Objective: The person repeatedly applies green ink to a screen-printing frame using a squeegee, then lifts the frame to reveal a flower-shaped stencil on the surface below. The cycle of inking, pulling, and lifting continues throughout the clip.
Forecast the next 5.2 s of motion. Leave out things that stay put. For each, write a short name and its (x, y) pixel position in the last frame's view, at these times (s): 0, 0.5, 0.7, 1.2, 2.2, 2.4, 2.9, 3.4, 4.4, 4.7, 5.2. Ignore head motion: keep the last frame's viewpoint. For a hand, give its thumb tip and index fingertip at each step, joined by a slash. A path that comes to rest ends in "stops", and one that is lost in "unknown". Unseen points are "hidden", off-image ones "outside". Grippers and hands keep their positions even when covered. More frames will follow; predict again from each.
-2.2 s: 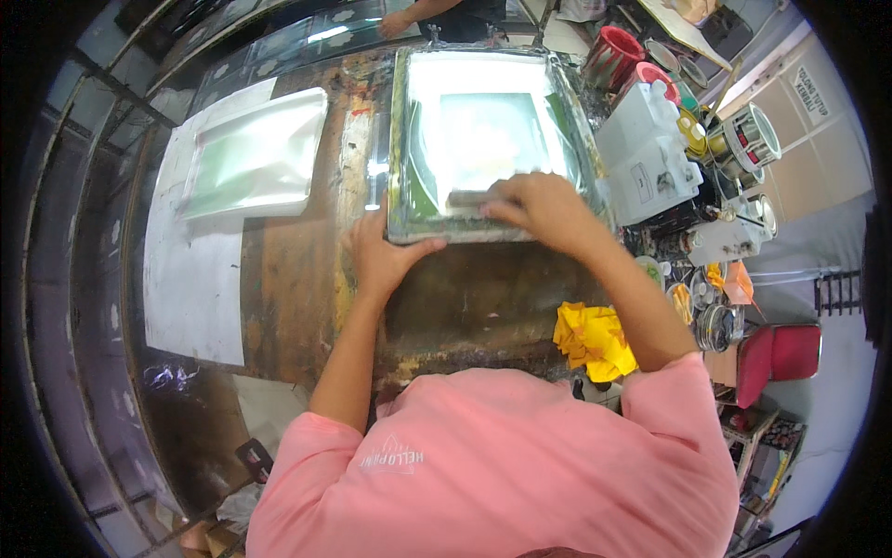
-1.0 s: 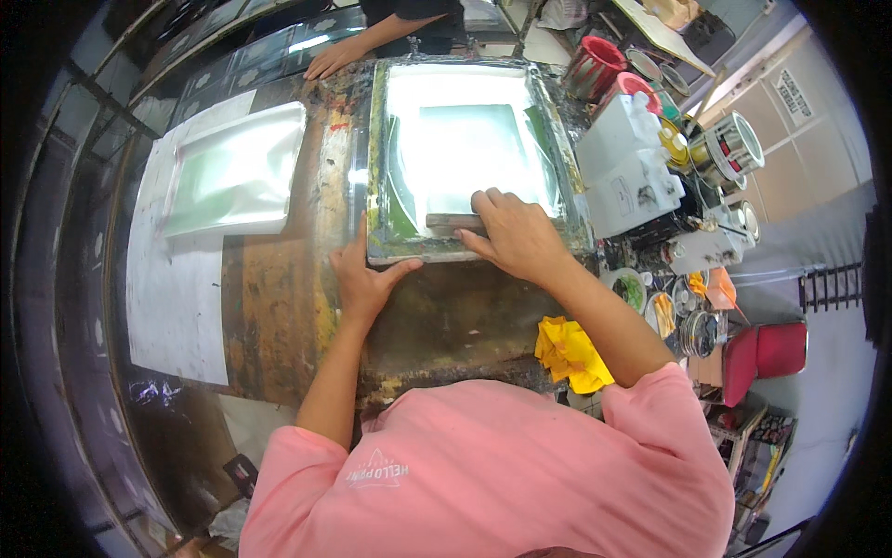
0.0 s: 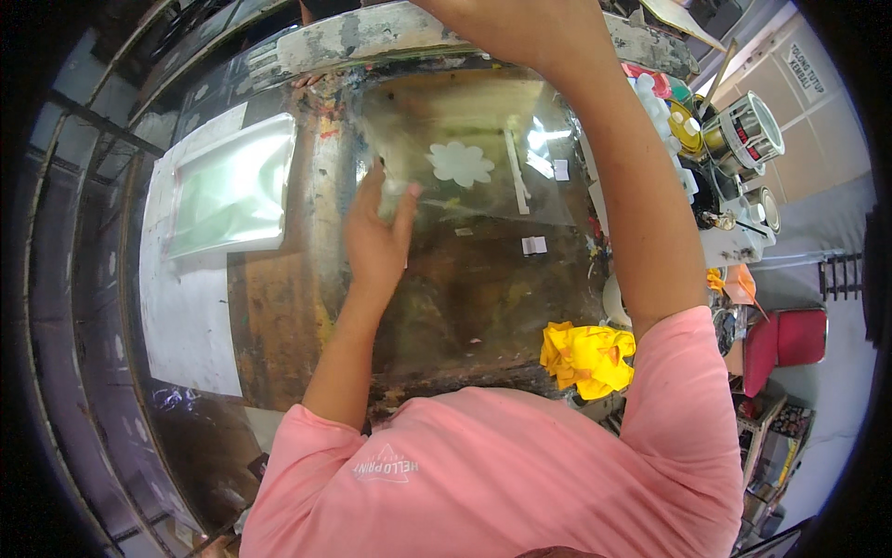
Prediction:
wooden-handled squeegee: (443, 7) outside outside outside hidden hidden hidden hidden hidden (473, 197) (469, 157)
screen-printing frame: (467, 35) (429, 38) (425, 41) (429, 44) (456, 37) (455, 34) (440, 40) (444, 42) (452, 72) (463, 157) (465, 164)
clear plastic sheet: (460, 163) (281, 157) (263, 156) (221, 100) hidden hidden hidden hidden hidden hidden hidden
left hand: (413, 198)/(370, 164) (239, 196)/(218, 174) (235, 196)/(203, 184) (256, 218)/(251, 211) (539, 283)/(506, 207) (542, 286)/(511, 210) (542, 284)/(511, 211) (541, 283)/(510, 216) (446, 189)/(399, 158) (418, 255)/(371, 215) (424, 288)/(370, 239)
right hand: outside outside outside (437, 2)/outside outside outside outside outside (427, 22)/(471, 1) (456, 215)/(470, 192) (447, 178)/(455, 156)

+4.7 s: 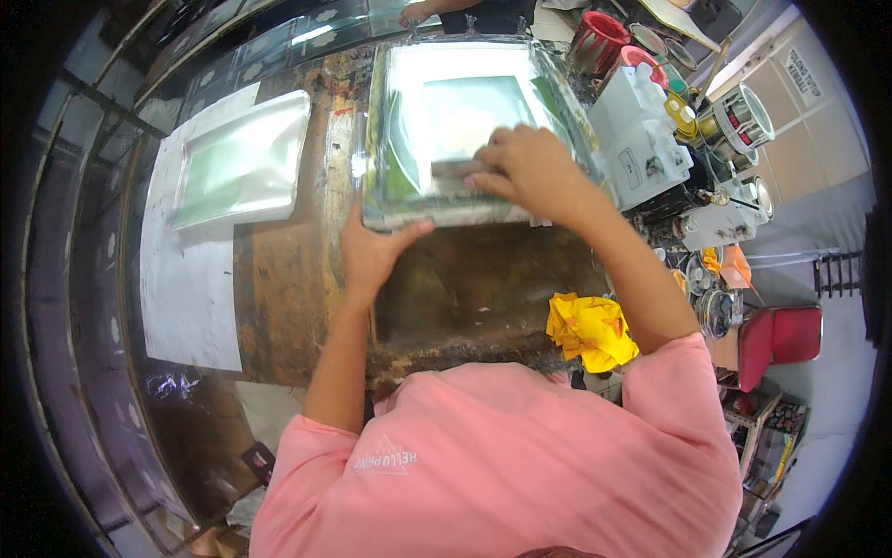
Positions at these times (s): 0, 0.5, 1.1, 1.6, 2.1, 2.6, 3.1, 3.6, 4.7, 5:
wooden-handled squeegee: (485, 167) (478, 137) (479, 143) (485, 214) (458, 86) (484, 200) (479, 25) hidden outside outside
screen-printing frame: (477, 131) (474, 144) (473, 138) (476, 141) (474, 143) (478, 139) (496, 72) (487, 7) (458, 26) (469, 22)
clear plastic sheet: (469, 156) (469, 156) (469, 156) (469, 156) (469, 156) (469, 156) (469, 156) (475, 127) (254, 62) (254, 62)
left hand: (430, 222)/(384, 185) (432, 260)/(380, 212) (431, 254)/(373, 204) (429, 249)/(374, 206) (429, 257)/(375, 206) (428, 244)/(371, 199) (412, 202)/(345, 156) (398, 160)/(368, 134) (264, 192)/(257, 185) (312, 175)/(310, 170)
right hand: (469, 182)/(481, 164) (456, 156)/(464, 137) (454, 160)/(467, 142) (471, 228)/(482, 209) (441, 94)/(457, 87) (466, 205)/(486, 185) (450, 26)/(486, 18) outside outside outside

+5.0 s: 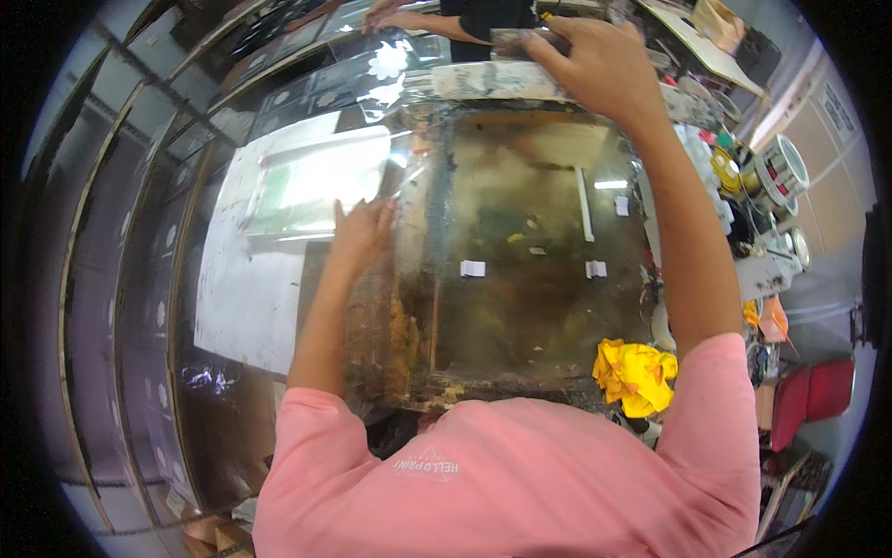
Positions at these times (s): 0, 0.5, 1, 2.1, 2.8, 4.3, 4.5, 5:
wooden-handled squeegee: (544, 45) hidden hidden (550, 250) (544, 183) (533, 32) (535, 39) (543, 46)
screen-printing frame: (544, 84) (562, 86) (558, 82) (540, 195) (540, 192) (526, 68) (529, 75) (555, 86)
clear plastic sheet: (365, 170) (524, 196) (531, 204) hidden hidden (420, 145) (364, 154) (372, 100)
left hand: (391, 206)/(387, 202) (591, 294)/(565, 231) (599, 304)/(577, 239) (494, 298)/(449, 250) (493, 292)/(442, 240) (342, 196)/(323, 166) (309, 191)/(291, 167) (347, 225)/(333, 207)
right hand: (527, 41)/(555, 31) (527, 33)/(555, 27) (522, 22)/(561, 34) (528, 265)/(535, 240) (521, 196)/(531, 182) (516, 29)/(571, 46) (515, 37)/(563, 45) (511, 52)/(557, 55)

